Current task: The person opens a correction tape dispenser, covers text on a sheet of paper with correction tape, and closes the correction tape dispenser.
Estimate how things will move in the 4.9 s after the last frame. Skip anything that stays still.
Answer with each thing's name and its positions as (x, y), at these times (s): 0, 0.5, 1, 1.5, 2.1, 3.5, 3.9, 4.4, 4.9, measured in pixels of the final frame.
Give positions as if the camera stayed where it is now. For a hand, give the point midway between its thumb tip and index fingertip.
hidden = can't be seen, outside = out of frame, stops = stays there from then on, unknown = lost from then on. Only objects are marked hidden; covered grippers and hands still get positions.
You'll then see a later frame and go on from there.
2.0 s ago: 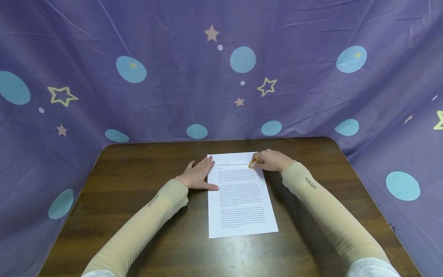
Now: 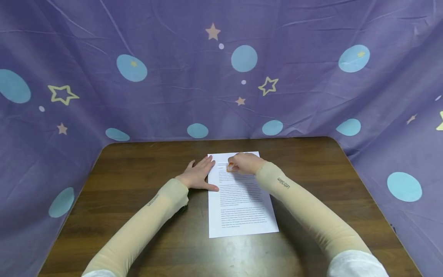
orange correction tape dispenser: (230, 167) (233, 167) (238, 166) (245, 166) (252, 166) (256, 167) (246, 168) (237, 168) (235, 168)
right hand: (227, 170) (230, 170) (235, 171) (243, 170) (251, 169) (253, 170) (243, 171) (236, 171) (232, 172)

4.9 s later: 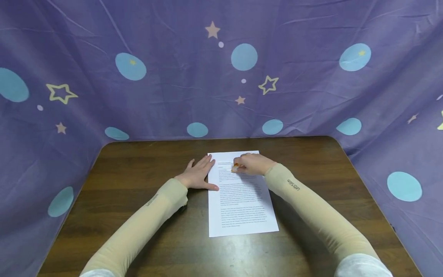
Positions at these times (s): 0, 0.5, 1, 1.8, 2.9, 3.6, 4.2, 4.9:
orange correction tape dispenser: (235, 168) (235, 168) (240, 167) (252, 167) (259, 166) (251, 167) (238, 168) (230, 169)
right hand: (232, 171) (233, 170) (238, 170) (250, 169) (256, 169) (248, 169) (235, 172) (227, 172)

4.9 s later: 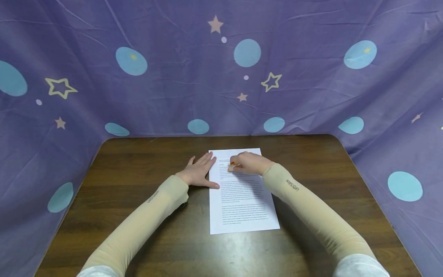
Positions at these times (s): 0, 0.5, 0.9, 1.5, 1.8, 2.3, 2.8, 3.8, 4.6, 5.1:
orange correction tape dispenser: (231, 167) (228, 168) (224, 168) (223, 169) (224, 169) (229, 169) (235, 168) (247, 167) (241, 168) (250, 167)
right hand: (228, 170) (225, 170) (222, 171) (220, 172) (222, 171) (226, 172) (233, 171) (244, 170) (239, 171) (249, 170)

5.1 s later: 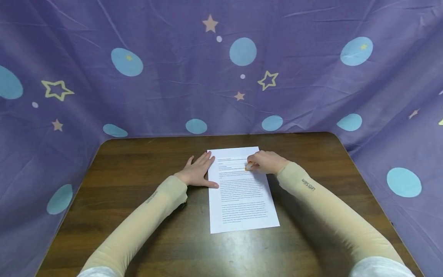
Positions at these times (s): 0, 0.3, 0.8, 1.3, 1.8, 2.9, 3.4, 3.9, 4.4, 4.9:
orange correction tape dispenser: (248, 166) (255, 165) (261, 165) (261, 165) (247, 168) (230, 170) (229, 171) (231, 170) (239, 170) (246, 169)
right hand: (247, 169) (253, 169) (258, 169) (258, 169) (244, 172) (227, 173) (227, 173) (229, 173) (237, 173) (244, 172)

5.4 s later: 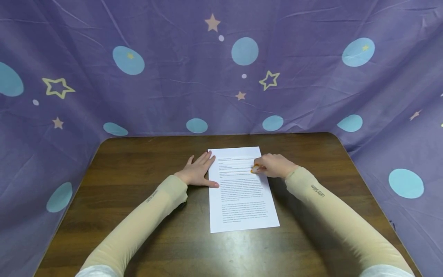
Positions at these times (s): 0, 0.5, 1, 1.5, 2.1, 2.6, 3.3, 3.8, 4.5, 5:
orange correction tape dispenser: (255, 168) (261, 168) (261, 168) (250, 169) (240, 171) (238, 171) (244, 171) (252, 170) (260, 170) (260, 170)
right hand: (252, 172) (258, 171) (258, 171) (246, 173) (236, 174) (236, 175) (242, 174) (251, 173) (258, 172) (257, 173)

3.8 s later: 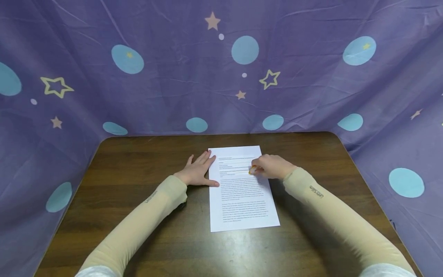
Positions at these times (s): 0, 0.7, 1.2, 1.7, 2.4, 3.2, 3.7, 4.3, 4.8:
orange correction tape dispenser: (253, 169) (260, 170) (260, 170) (243, 169) (226, 171) (232, 165) (227, 160) (224, 159) (223, 159)
printed sheet of paper: (241, 185) (241, 185) (241, 185) (241, 184) (241, 181) (239, 168) stops
right hand: (251, 173) (258, 172) (257, 173) (240, 173) (224, 173) (229, 168) (224, 163) (220, 162) (220, 162)

